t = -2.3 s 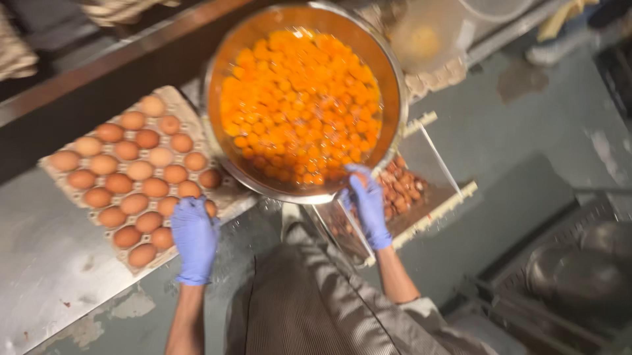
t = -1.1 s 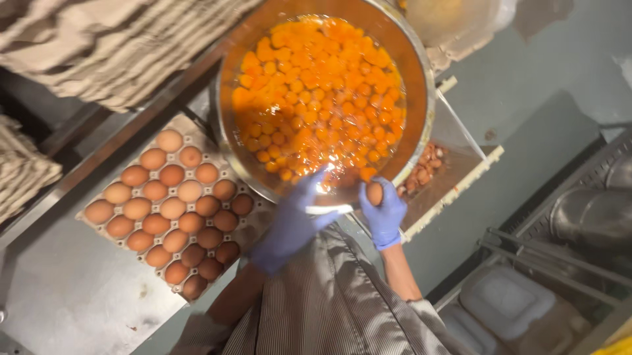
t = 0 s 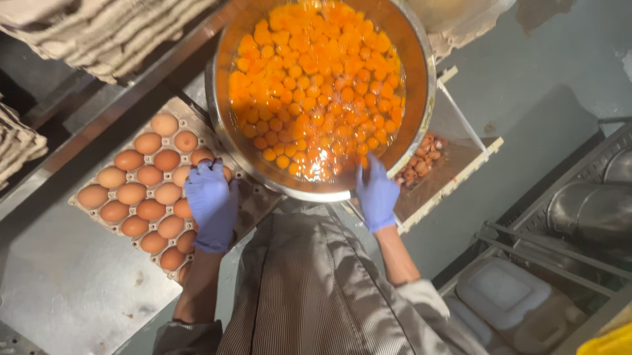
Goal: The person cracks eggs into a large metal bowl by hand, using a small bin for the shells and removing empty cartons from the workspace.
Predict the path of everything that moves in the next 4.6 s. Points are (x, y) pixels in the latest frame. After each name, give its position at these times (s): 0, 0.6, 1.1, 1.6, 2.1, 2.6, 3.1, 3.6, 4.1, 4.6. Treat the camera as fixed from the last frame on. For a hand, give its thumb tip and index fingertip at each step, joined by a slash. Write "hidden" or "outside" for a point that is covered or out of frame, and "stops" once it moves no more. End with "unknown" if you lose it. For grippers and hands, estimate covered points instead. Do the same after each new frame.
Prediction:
brown egg: (224, 174) (267, 167) (372, 163) hidden hidden hidden hidden hidden hidden hidden
brown egg: (202, 157) (202, 157) (208, 154) (328, 178) (369, 155) (435, 176) hidden hidden hidden hidden
brown egg: (186, 141) (186, 141) (186, 141) (186, 141) (189, 138) (243, 142) (380, 182) (375, 146) (445, 181) hidden
brown egg: (164, 124) (164, 124) (164, 124) (164, 124) (164, 124) (164, 124) (182, 126) (198, 127) (278, 149) (369, 184)
left hand: (233, 181)/(218, 162) (273, 175)/(257, 146) (217, 165)/(206, 144) (334, 189)/(327, 154) (225, 160)/(214, 139) (245, 156)/(231, 131) (221, 136)/(207, 108) (211, 135)/(188, 106) (284, 157)/(271, 119) (274, 195)/(254, 162)
right hand: (360, 167)/(369, 157) (409, 158)/(446, 142) (360, 160)/(378, 145) (346, 199)/(387, 163) (356, 150)/(378, 133) (424, 165)/(446, 150) (372, 179)/(388, 165) (363, 139)/(382, 123) (436, 170)/(458, 158) (356, 183)/(370, 169)

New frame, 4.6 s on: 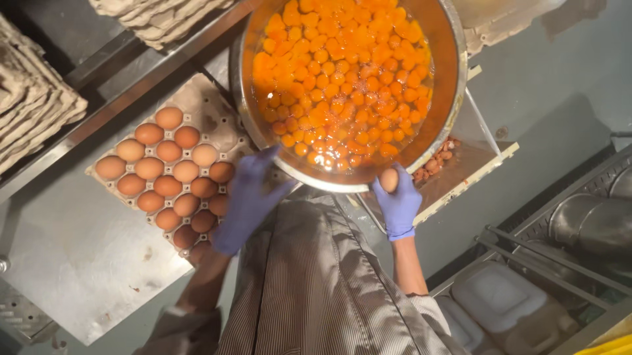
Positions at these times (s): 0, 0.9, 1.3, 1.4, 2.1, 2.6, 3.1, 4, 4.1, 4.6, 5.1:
brown egg: (389, 179) (408, 153) (404, 151) (401, 147) (401, 141) (423, 138) (485, 160) hidden hidden hidden hidden
brown egg: hidden (289, 168) (313, 173) (313, 174) hidden hidden (344, 125) (392, 148) (400, 147) hidden hidden
brown egg: (222, 172) (222, 172) (222, 172) (222, 172) (222, 172) (222, 172) (222, 172) (226, 174) (221, 174) (380, 185) (403, 156)
left hand: (292, 182)/(275, 147) (290, 179)/(283, 153) (316, 185)/(315, 158) (316, 185)/(314, 158) (390, 143)/(392, 132) (407, 147)/(421, 116) (344, 130)/(352, 97) (231, 187)/(221, 167) (230, 185)/(220, 168) (338, 198)/(331, 163) (215, 176)/(198, 154)
right hand: (373, 178)/(389, 165) (408, 148)/(409, 139) (396, 143)/(407, 152) (393, 141)/(411, 152) (382, 149)/(409, 147) (409, 138)/(424, 144) (485, 159)/(474, 160) (381, 141)/(405, 122) (388, 142)/(409, 126) (366, 177)/(381, 171) (390, 153)/(417, 134)

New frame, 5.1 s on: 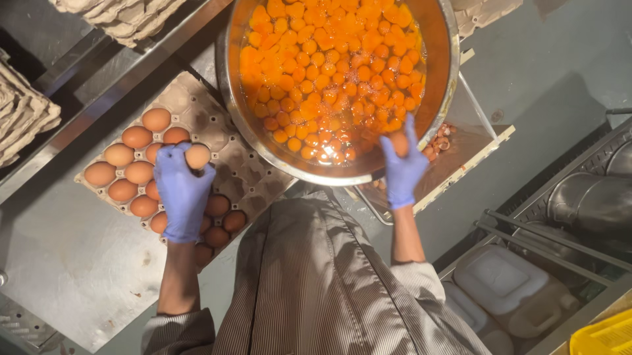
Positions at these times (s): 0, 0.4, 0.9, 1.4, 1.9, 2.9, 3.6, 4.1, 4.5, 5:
brown egg: (197, 156) (358, 177) (391, 137) hidden hidden hidden hidden hidden hidden hidden
brown egg: (176, 136) (176, 136) (177, 135) (377, 168) (423, 151) hidden hidden hidden hidden hidden
brown egg: (156, 119) (156, 119) (156, 119) (156, 119) (158, 121) (395, 145) hidden hidden hidden hidden
brown egg: (137, 137) (137, 137) (137, 137) (137, 137) (139, 137) (143, 137) (262, 155) (377, 147) (387, 128) hidden
brown egg: (154, 153) (154, 153) (154, 153) (154, 153) (154, 153) (154, 153) (154, 153) (165, 155) (162, 157) (344, 157)
left hand: (210, 175)/(192, 154) (351, 197)/(345, 146) (180, 163)/(164, 137) (278, 155)/(261, 119) (175, 131)/(150, 113) (139, 136)/(133, 126) (262, 165)/(264, 152) (171, 163)/(165, 143) (172, 164)/(161, 146) (337, 163)/(338, 132)
right hand: (384, 142)/(411, 121) (347, 175)/(356, 151) (373, 137)/(404, 115) (367, 161)/(382, 149) (416, 142)/(443, 125) (379, 143)/(407, 119) (311, 191)/(332, 155) (365, 143)/(385, 129) (376, 119)/(398, 101) (337, 173)/(361, 139)

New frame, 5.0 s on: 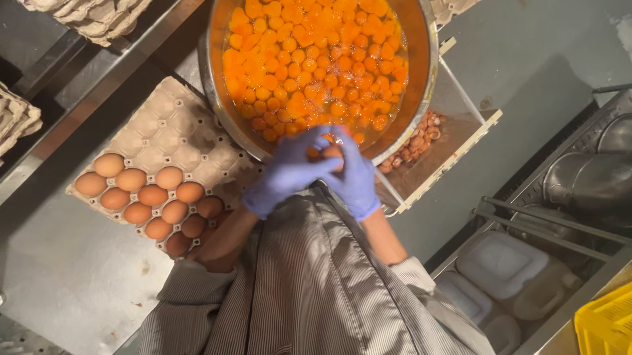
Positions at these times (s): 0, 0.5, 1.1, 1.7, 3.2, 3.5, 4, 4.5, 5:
brown egg: (331, 155) (362, 127) hidden hidden hidden hidden hidden hidden hidden
brown egg: (169, 177) (171, 179) (349, 161) (392, 148) hidden hidden hidden hidden hidden
brown egg: (209, 207) (209, 207) (209, 207) (209, 207) (365, 172) (362, 145) (433, 153) hidden hidden
brown egg: (226, 226) (226, 226) (226, 226) (226, 226) hidden (231, 226) (270, 182) (368, 149) (437, 146)
left hand: (323, 160)/(322, 130) (174, 194)/(172, 169) (310, 175)/(305, 133) (194, 203)/(183, 180) (296, 201)/(283, 162) (238, 235)/(229, 211) (287, 187)/(270, 161) (127, 169)/(113, 144) (101, 158)/(100, 142)
right hand: (325, 171)/(345, 136) (348, 126)/(368, 108) (334, 162)/(350, 144) (378, 145)/(398, 124) (352, 163)/(365, 154) (351, 143)/(370, 126) (361, 172)/(409, 142) (356, 144)/(375, 130) (404, 141)/(456, 130)

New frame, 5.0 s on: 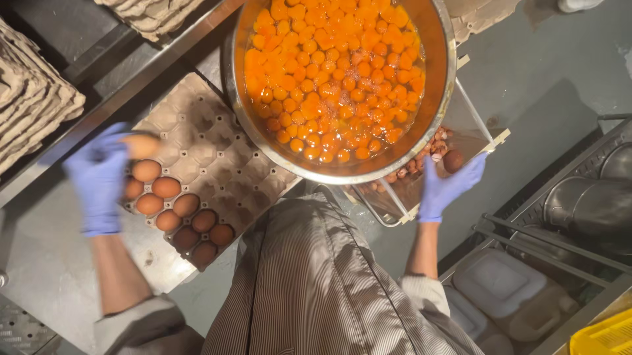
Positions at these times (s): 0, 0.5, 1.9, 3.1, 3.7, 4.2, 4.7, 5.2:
brown egg: (140, 145) (376, 168) hidden hidden hidden hidden hidden hidden
brown egg: (146, 171) hidden (377, 142) hidden hidden hidden hidden hidden
brown egg: (166, 186) (166, 186) (174, 188) (443, 165) hidden hidden hidden hidden
brown egg: (186, 204) (186, 204) (186, 204) (189, 207) (379, 165) hidden hidden hidden
brown egg: (204, 220) (204, 220) (204, 220) (204, 220) (213, 223) (236, 203) (377, 162) hidden
brown egg: (222, 235) (222, 235) (222, 235) (222, 235) (222, 235) (226, 237) (229, 238) (259, 191)
left hand: (125, 147)/(125, 130) (170, 179)/(155, 149) (177, 201)/(169, 176) (190, 221)/(189, 196) (215, 238)/(208, 209) (240, 217)/(229, 193) (236, 250)/(224, 218) (274, 201)/(254, 177)
right hand: (420, 153)/(473, 146) (366, 163)/(385, 149) (370, 143)/(384, 128) (433, 153)/(477, 145) (368, 162)/(384, 149) (392, 172)/(455, 154) (373, 166)/(381, 152) (443, 173)/(491, 163)

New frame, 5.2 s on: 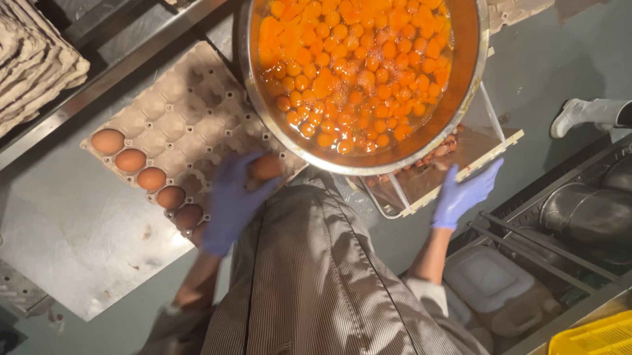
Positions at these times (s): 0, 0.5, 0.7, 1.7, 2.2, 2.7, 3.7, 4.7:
brown egg: (265, 168) (393, 159) (379, 132) hidden hidden hidden hidden hidden
brown egg: (108, 141) (112, 136) (103, 139) (397, 129) hidden hidden hidden hidden
brown egg: (130, 160) (130, 160) (130, 160) (129, 147) (367, 172) (404, 137) hidden hidden
brown egg: (151, 178) (151, 178) (151, 178) (151, 178) (151, 178) (147, 175) (437, 150) hidden
brown egg: (171, 197) (171, 197) (171, 197) (171, 197) (171, 197) (171, 197) (161, 199) (449, 144)
left hand: (279, 179)/(260, 153) (139, 136)/(77, 129) (121, 135)/(90, 138) (139, 146)/(124, 152) (334, 178)/(316, 140) (159, 172)/(141, 171) (172, 196)/(148, 188) (195, 205)/(172, 194)
right hand: (454, 163)/(506, 157) (379, 149)/(395, 140) (371, 129)/(393, 110) (385, 125)/(409, 106) (350, 163)/(367, 148) (391, 133)/(417, 115) (425, 139)/(437, 128) (433, 128)/(457, 114)

